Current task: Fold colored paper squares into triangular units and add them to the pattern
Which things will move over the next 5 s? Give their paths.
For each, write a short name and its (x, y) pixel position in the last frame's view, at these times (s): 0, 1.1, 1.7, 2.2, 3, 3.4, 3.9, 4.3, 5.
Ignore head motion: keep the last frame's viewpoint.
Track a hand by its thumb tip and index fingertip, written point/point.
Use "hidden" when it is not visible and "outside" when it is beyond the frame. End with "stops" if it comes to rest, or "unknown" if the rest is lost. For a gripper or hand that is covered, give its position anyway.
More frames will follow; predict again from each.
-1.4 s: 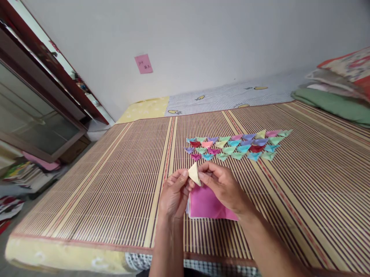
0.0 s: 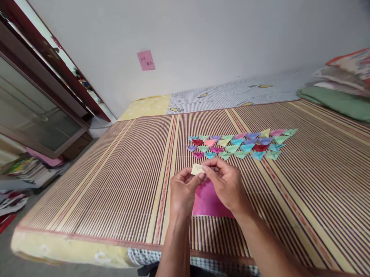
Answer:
left hand: (206, 172)/(201, 170) (197, 167)/(198, 173) (198, 173)/(195, 168) (197, 173)/(195, 167) (197, 169)/(195, 170) (196, 169)/(193, 172) (198, 171)/(198, 174) (200, 171)/(197, 174) (199, 172)/(199, 176)
right hand: (204, 166)/(202, 168) (204, 165)/(204, 168) (203, 172)/(199, 170) (201, 172)/(198, 168) (200, 170)/(202, 173) (199, 169)/(202, 173) (199, 171)/(201, 169) (201, 171)/(205, 180) (203, 172)/(208, 182)

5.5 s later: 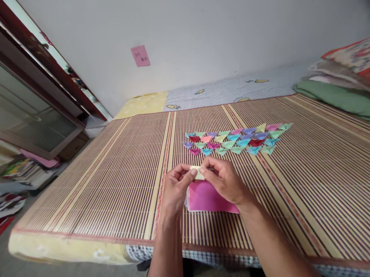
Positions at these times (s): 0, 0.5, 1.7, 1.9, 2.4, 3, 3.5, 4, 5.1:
pale yellow folded paper: (197, 172) (197, 171) (195, 168) (195, 169) (194, 171) (195, 170) (193, 167) (193, 164) (190, 162)
left hand: (198, 170)/(196, 171) (194, 167)/(197, 171) (194, 167)/(192, 169) (194, 167)/(192, 170) (194, 168)/(187, 164) (194, 168)/(194, 173) (191, 166)/(190, 169) (197, 168)/(191, 168) (191, 169)/(187, 165)
right hand: (199, 169)/(205, 177) (199, 167)/(203, 175) (197, 168)/(202, 176) (194, 169)/(195, 172) (195, 169)/(199, 175) (194, 170)/(200, 175) (198, 167)/(200, 168) (196, 166)/(198, 172) (196, 166)/(193, 167)

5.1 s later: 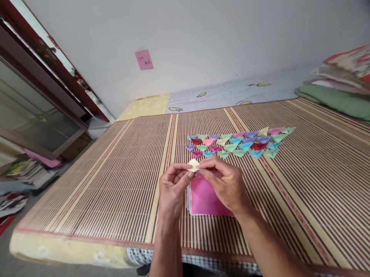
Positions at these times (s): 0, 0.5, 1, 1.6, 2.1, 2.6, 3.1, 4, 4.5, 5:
pale yellow folded paper: (194, 165) (194, 165) (195, 166) (194, 172) (193, 170) (194, 170) (223, 221) hidden hidden hidden
left hand: (195, 172)/(190, 167) (195, 169)/(192, 168) (197, 169)/(189, 170) (199, 172)/(197, 175) (197, 170)/(194, 175) (196, 170)/(194, 175) (240, 220)/(229, 232) unknown
right hand: (199, 168)/(196, 170) (198, 168)/(199, 172) (198, 168)/(201, 169) (195, 172)/(200, 170) (196, 169)/(199, 179) (198, 168)/(200, 178) (235, 214)/(239, 233) unknown

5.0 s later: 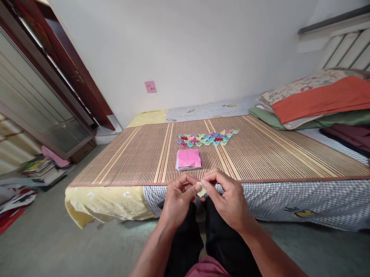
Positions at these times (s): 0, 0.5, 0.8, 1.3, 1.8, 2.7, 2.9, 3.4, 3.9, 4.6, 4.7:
left hand: (206, 183)/(201, 189) (203, 180)/(198, 186) (203, 181)/(198, 185) (208, 182)/(202, 185) (202, 176)/(202, 182) (198, 176)/(196, 181) (200, 177)/(198, 182) (205, 182)/(202, 185) (199, 175)/(198, 178) (200, 176)/(200, 180) (203, 178)/(201, 180)
right hand: (205, 180)/(205, 189) (208, 178)/(209, 185) (210, 177)/(210, 183) (207, 182)/(203, 183) (206, 179)/(206, 186) (207, 180)/(207, 187) (207, 180)/(207, 186) (207, 180)/(203, 183) stops

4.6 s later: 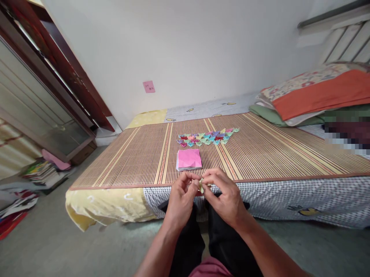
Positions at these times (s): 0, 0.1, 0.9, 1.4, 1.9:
right hand: (205, 182)/(203, 187) (205, 182)/(202, 186) (211, 183)/(207, 187) (213, 182)/(209, 186) (216, 182)/(212, 184)

